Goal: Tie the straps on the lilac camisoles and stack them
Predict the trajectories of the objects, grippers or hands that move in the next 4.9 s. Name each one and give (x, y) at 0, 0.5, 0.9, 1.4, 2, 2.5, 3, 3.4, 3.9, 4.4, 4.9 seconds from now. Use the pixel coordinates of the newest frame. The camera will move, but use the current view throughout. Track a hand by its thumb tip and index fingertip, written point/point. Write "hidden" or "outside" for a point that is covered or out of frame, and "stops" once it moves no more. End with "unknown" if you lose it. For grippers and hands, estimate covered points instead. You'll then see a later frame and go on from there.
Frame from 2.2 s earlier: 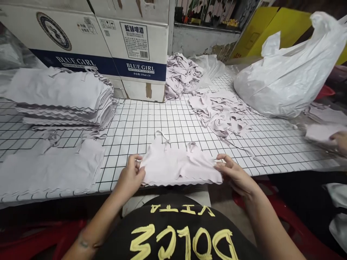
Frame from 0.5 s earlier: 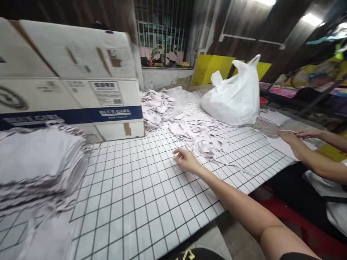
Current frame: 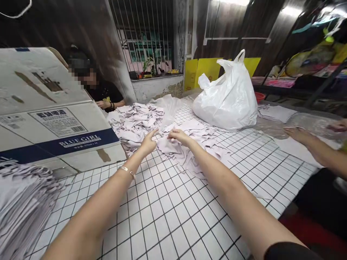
lilac camisole: (172, 147) (164, 143) (137, 191) (113, 226) (141, 227) (113, 242) (116, 155) (142, 218) outside (145, 256) outside
left hand: (157, 140)/(160, 129) (143, 134)/(147, 119) (105, 166)/(113, 162) (65, 217)/(66, 214) (116, 227)/(117, 231) (79, 219)/(88, 215) (46, 142)/(45, 143) outside outside (119, 178)/(118, 178) (105, 176)/(106, 171)
right hand: (168, 134)/(169, 136) (153, 135)/(158, 134) (149, 157)/(154, 153) (141, 182)/(147, 178) (159, 232)/(165, 211) (115, 219)/(118, 195) (157, 138)/(158, 131) (189, 198)/(190, 201) outside/(181, 246) outside outside/(143, 244)

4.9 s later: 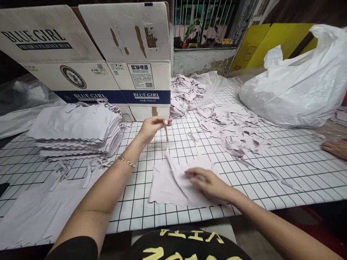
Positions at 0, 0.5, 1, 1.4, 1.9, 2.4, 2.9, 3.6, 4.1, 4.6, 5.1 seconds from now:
lilac camisole: (182, 182) (183, 187) (183, 184) (180, 188) (177, 188) (177, 188) (177, 189) (180, 187) (184, 186) (189, 192) (190, 192)
left hand: (167, 123)/(168, 120) (177, 148)/(186, 148) (148, 187)/(148, 177) (165, 176)/(163, 176) (168, 176)/(166, 179) (167, 177)/(167, 181) (167, 177)/(166, 182) (153, 217)/(159, 189) (221, 211)/(229, 191) (205, 151)/(222, 161) (209, 152)/(217, 152)
right hand: (189, 180)/(183, 173) (175, 156)/(179, 157) (181, 140)/(184, 141) (175, 155)/(180, 154) (168, 175)/(173, 169) (168, 177)/(173, 170) (165, 178)/(172, 172) (209, 187)/(204, 174) (185, 132)/(190, 131) (218, 162)/(217, 153) (213, 192)/(205, 185)

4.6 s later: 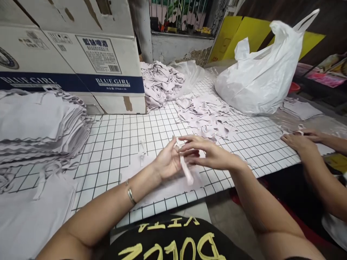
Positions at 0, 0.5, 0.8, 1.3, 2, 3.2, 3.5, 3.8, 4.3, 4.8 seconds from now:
left hand: (179, 141)/(195, 150) (184, 142)/(190, 142) (183, 138)/(190, 137) (184, 135)/(193, 133) (172, 169)/(168, 165) (174, 166)/(172, 169) (174, 166)/(172, 169) (174, 166)/(171, 169) (175, 166)/(170, 170) (169, 167)/(165, 165)
right hand: (190, 151)/(189, 142) (186, 180)/(179, 175) (185, 172)/(178, 172) (187, 170)/(183, 175) (184, 157)/(186, 156) (177, 163)/(178, 163) (177, 163)/(179, 164) (177, 163)/(179, 163) (176, 163)/(178, 164) (178, 159)/(181, 157)

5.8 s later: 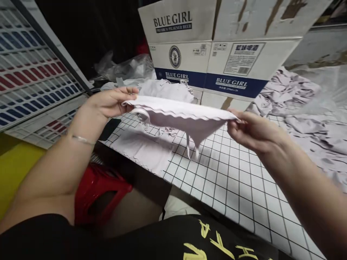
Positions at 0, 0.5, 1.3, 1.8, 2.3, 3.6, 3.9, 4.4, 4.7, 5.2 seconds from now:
lilac camisole: (182, 117) (140, 144) (144, 144) stops
lilac camisole: hidden hidden (340, 153) outside (261, 172) (255, 174) (324, 153) outside (303, 121) (248, 191)
left hand: (135, 101)/(137, 94) (122, 140)/(124, 136) (293, 140)/(286, 139) outside (238, 171)/(231, 167) (248, 156)/(248, 141) (284, 148)/(278, 146) (288, 152)/(286, 147) (260, 98)/(247, 96) (207, 186)/(205, 191)
right hand: (231, 116)/(232, 112) (160, 160)/(161, 158) outside outside (293, 180)/(297, 179) (256, 151)/(264, 150) outside outside outside (329, 245)/(298, 228)

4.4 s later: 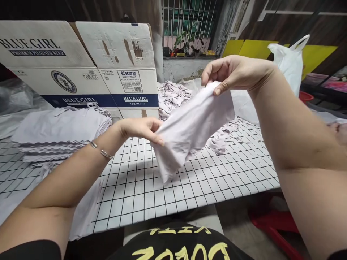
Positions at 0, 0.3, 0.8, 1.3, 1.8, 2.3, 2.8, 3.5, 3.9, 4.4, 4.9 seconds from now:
lilac camisole: (191, 130) (177, 117) (175, 178) (171, 182) (169, 182) (166, 180) (168, 179) (171, 181) stops
left hand: (163, 144)/(164, 140) (148, 109)/(141, 109) (143, 200)/(145, 205) (146, 154)/(142, 159) (148, 138)/(146, 136) (146, 123)/(148, 117) (151, 136)/(163, 121) (170, 172)/(166, 169) (171, 172)/(170, 171) (171, 169)/(171, 171) (170, 168)/(171, 170)
right hand: (212, 93)/(204, 88) (207, 103)/(209, 100) (216, 181)/(206, 181) (180, 194)/(171, 176) (145, 149)/(150, 148) (149, 144)/(151, 143) (156, 137)/(157, 136) (169, 149)/(173, 149) (173, 159)/(175, 159) (174, 166)/(178, 168) (173, 165)/(176, 167)

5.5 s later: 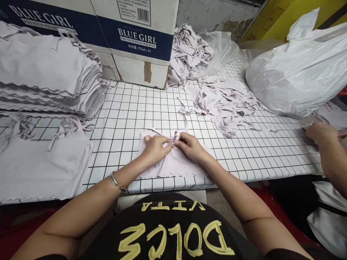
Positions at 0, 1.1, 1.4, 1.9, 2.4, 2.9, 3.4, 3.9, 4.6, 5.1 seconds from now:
lilac camisole: (175, 158) (169, 157) (161, 162) (161, 160) (163, 158) (163, 161) (167, 167) (166, 162) stops
left hand: (173, 144)/(173, 146) (153, 150)/(149, 149) (129, 159)/(129, 153) (193, 192)/(202, 169) (201, 181)/(205, 167) (200, 174)/(201, 174) (202, 129)/(197, 135) (191, 136)/(184, 141) (180, 154)/(177, 152) (181, 151)/(179, 154)
right hand: (176, 141)/(177, 143) (180, 148)/(181, 141) (188, 160)/(186, 148) (180, 121)/(184, 121) (193, 83)/(194, 83) (185, 123)/(189, 126) (201, 140)/(201, 137) (207, 160)/(204, 157) (185, 145)/(187, 139) (186, 149)/(185, 147)

